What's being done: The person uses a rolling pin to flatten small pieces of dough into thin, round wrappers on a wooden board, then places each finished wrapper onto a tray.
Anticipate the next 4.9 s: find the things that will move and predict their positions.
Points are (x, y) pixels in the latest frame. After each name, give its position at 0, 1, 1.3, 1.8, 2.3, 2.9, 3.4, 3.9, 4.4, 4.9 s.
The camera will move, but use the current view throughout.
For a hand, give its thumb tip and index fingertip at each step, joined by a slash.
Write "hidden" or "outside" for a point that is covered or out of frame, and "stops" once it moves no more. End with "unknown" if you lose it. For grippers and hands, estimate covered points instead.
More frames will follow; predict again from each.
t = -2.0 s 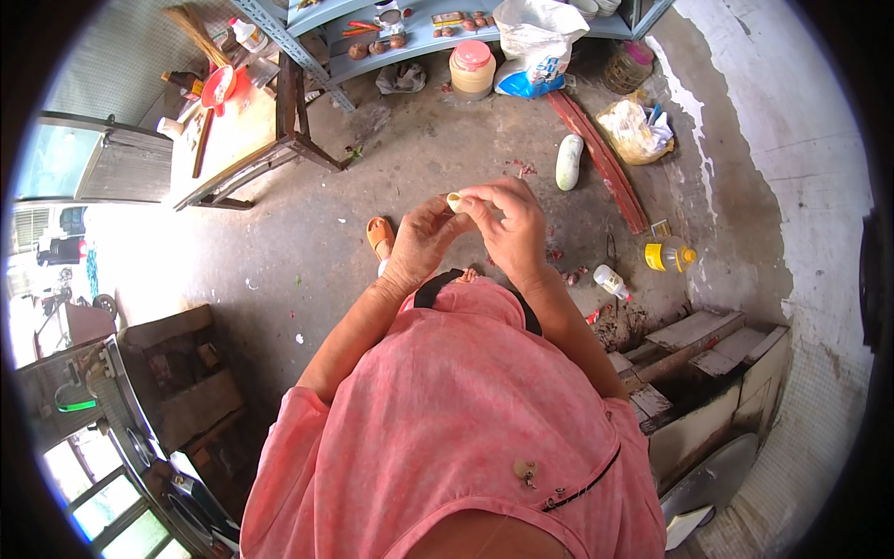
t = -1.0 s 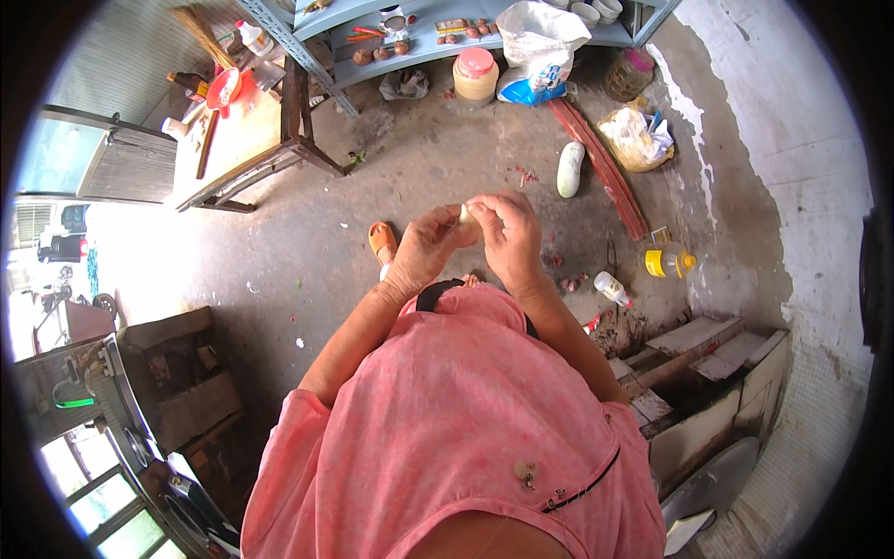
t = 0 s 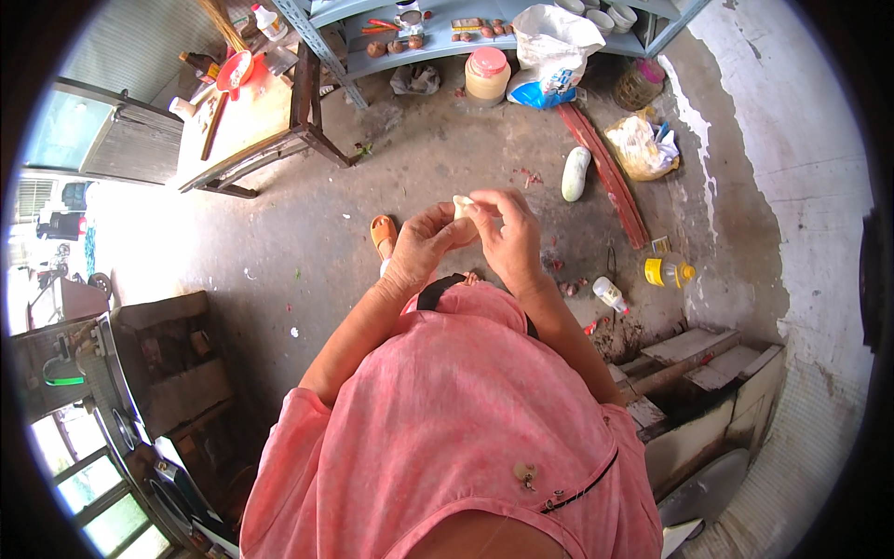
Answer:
folded dumpling: (462, 207) (438, 219) (431, 223) (398, 207) (308, 163) (222, 181) (271, 97) (328, 30) outside outside
left hand: (466, 220)/(473, 219) (448, 226)/(441, 212) (447, 228)/(441, 213) (405, 225)/(403, 204) (317, 178)/(317, 162) (232, 199)/(230, 185) (252, 161)/(254, 147) (303, 59)/(305, 49) (342, 23)/(344, 16) (313, 39)/(315, 37)
right hand: (477, 204)/(479, 201) (458, 211)/(459, 206) (455, 214)/(456, 211) (425, 208)/(427, 202) (337, 166)/(335, 161) (241, 190)/(244, 188) (259, 163)/(255, 146) (331, 43)/(329, 42) outside outside

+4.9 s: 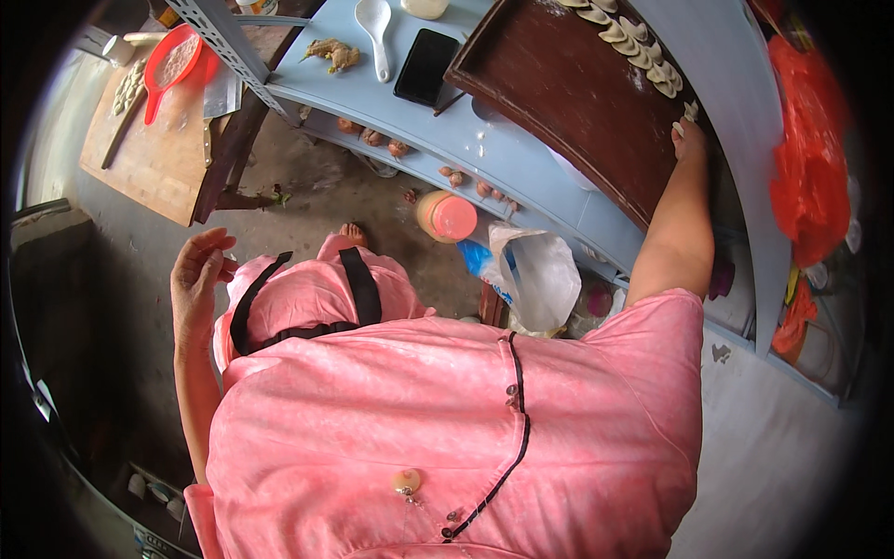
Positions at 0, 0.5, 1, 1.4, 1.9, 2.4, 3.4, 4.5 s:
wooden rolling pin: (124, 127) (124, 127) (124, 127) (124, 127) (124, 127) (124, 127) (124, 130) (114, 144)
small round dough piece: hidden hidden hidden hidden hidden hidden (121, 100) (129, 148)
left hand: (217, 252)/(223, 232) (219, 243)/(227, 227) (212, 245)/(221, 230) (142, 298)/(148, 286) (119, 334)/(122, 325) (86, 255)/(91, 250) (125, 106)/(130, 99) (117, 154)/(118, 153)
right hand: (686, 113)/(686, 116) (683, 108)/(683, 114) (650, 155)/(651, 148) (235, 258)/(245, 245) (184, 251)/(191, 243) (155, 172)/(162, 168) (138, 141)/(153, 134) (138, 176)/(140, 155)

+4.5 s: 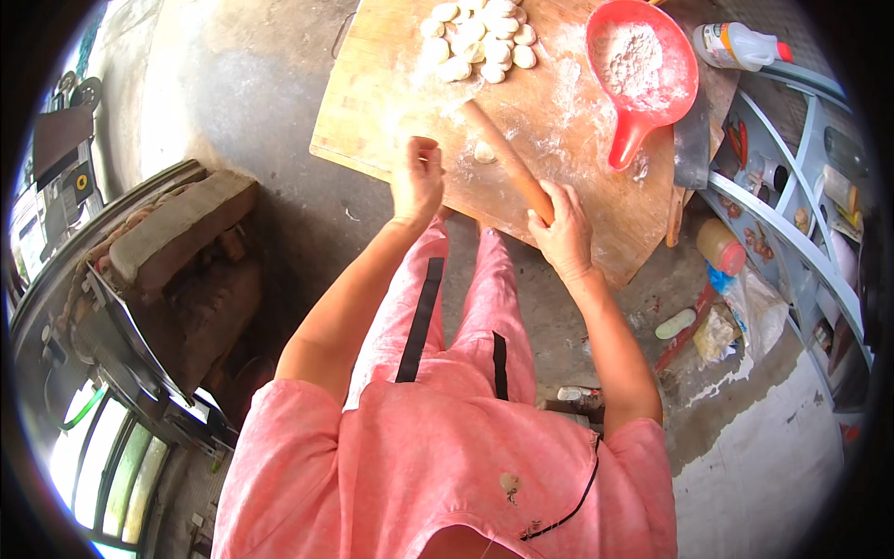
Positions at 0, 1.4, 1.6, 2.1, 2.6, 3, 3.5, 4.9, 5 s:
wooden rolling pin: (514, 168) (489, 146) (488, 140) (485, 147) (487, 183) (486, 183) (487, 152) (481, 148) (482, 163)
left hand: (436, 150)/(434, 147) (451, 129)/(432, 87) (449, 114)/(427, 74) (444, 134)/(417, 97) (478, 137)/(476, 129) (428, 156)/(425, 131) (445, 116)/(436, 78) (438, 107)/(418, 68) (435, 138)/(414, 98)
right hand: (534, 214)/(542, 183) (520, 133)/(554, 102) (517, 126)/(553, 95) (508, 134)/(538, 96) (510, 191)/(508, 172) (503, 201)/(512, 172) (516, 151)/(554, 120) (515, 117)/(550, 85) (503, 146)/(538, 110)

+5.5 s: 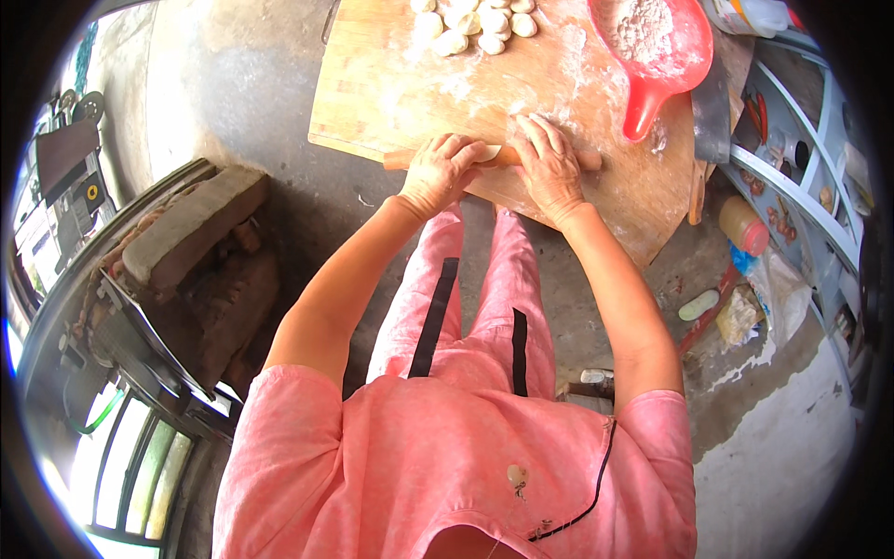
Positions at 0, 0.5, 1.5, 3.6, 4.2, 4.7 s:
wooden rolling pin: (492, 157) (504, 184) (488, 223) (521, 170) (521, 171) (523, 178)
small round dough piece: (485, 152) (466, 144) (368, 79) stops
small round dough piece: (453, 42) (453, 42) (456, 40) (533, 161) stops
left hand: (470, 171)/(485, 147) (449, 125)/(451, 128) (458, 50)/(446, 32) (467, 147)/(461, 108) unknown
right hand: (521, 166)/(514, 130) (521, 181)/(512, 170) (515, 219)/(508, 210) (536, 179)/(560, 146) (538, 162)/(571, 128) (532, 176)/(561, 137)

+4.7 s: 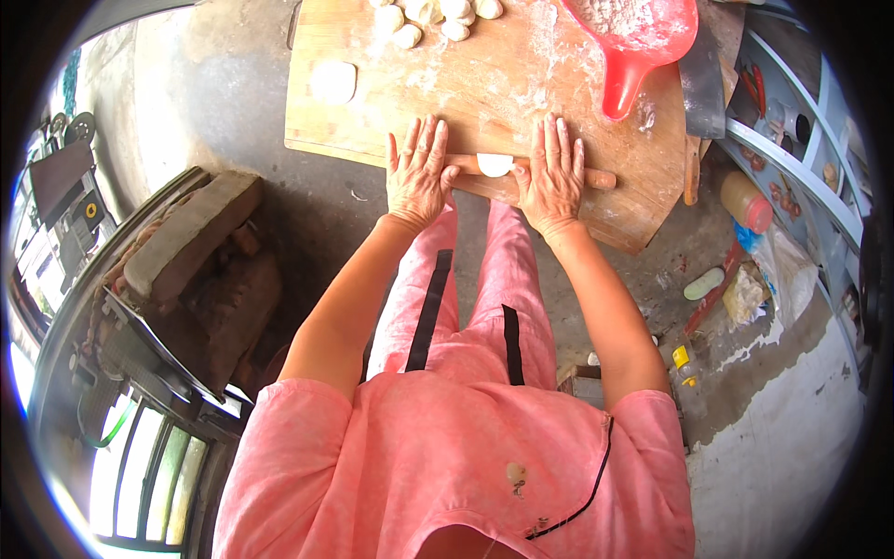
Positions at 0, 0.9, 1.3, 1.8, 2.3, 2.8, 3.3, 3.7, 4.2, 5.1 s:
wooden rolling pin: (503, 166) (511, 154) (509, 184) (504, 159) (503, 152) (505, 131) (502, 158) (505, 166) (510, 163) (507, 229)
small round dough piece: (494, 164) (506, 169) (504, 168) (503, 156) (503, 156) (503, 156) (503, 156) (503, 156) (512, 175) (331, 86)
left hand: (456, 161)/(442, 117) (489, 166)/(500, 148) (480, 138)/(474, 139) (451, 150)/(435, 106) (458, 138)/(440, 94) (455, 95)/(435, 54) (458, 149)/(440, 103) (464, 177)/(443, 130) (487, 172)/(496, 158) (293, 106)/(291, 105)
right hand: (513, 163)/(541, 120) (527, 159)/(525, 120) (525, 182)/(523, 170) (526, 169)/(559, 131) (533, 143)/(566, 106) (542, 91)/(571, 53) (528, 142)/(555, 102) (517, 169)/(539, 116) (527, 174)/(528, 138) (526, 227)/(520, 218)

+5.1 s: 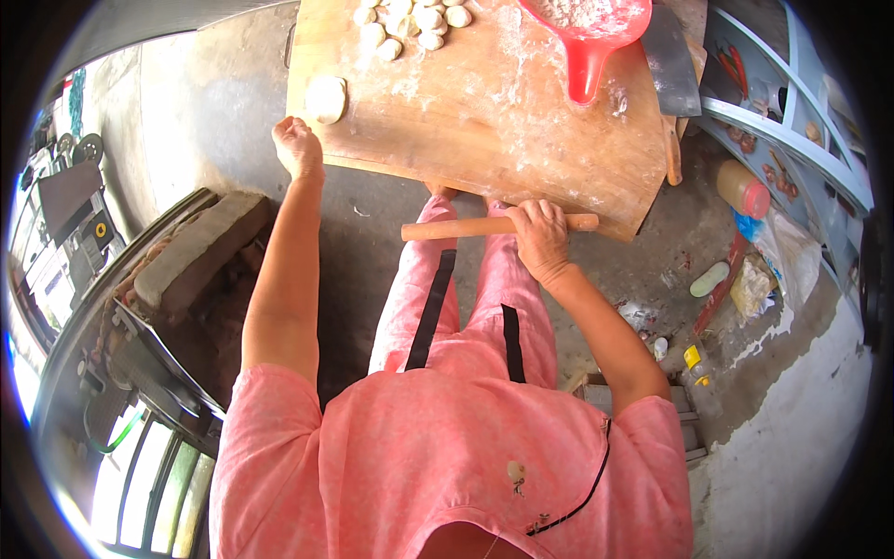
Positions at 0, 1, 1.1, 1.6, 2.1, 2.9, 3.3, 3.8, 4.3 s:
wooden rolling pin: (499, 225) (494, 227) (499, 222) (500, 190) (490, 208) (487, 216) (465, 168) (470, 153) (469, 148)
small round dough piece: (390, 49) (509, 106) (517, 113) (517, 113) (517, 113) (494, 122) (470, 139) stops
left hand: (297, 118)/(295, 118) (501, 114)/(510, 95) (508, 121)/(505, 93) (449, 178)/(458, 171) (444, 208)/(456, 195) (448, 211)/(462, 199) (425, 176)/(430, 163) (443, 182)/(430, 137) (448, 173)/(423, 129)
right hand: (517, 222)/(510, 214) (518, 229)/(514, 218) (523, 226)/(520, 214) (544, 114)/(540, 91) (577, 9)/(581, 3) (502, 130)/(489, 119) (509, 152)/(510, 121) (512, 151)/(528, 108) (506, 133)/(527, 88)

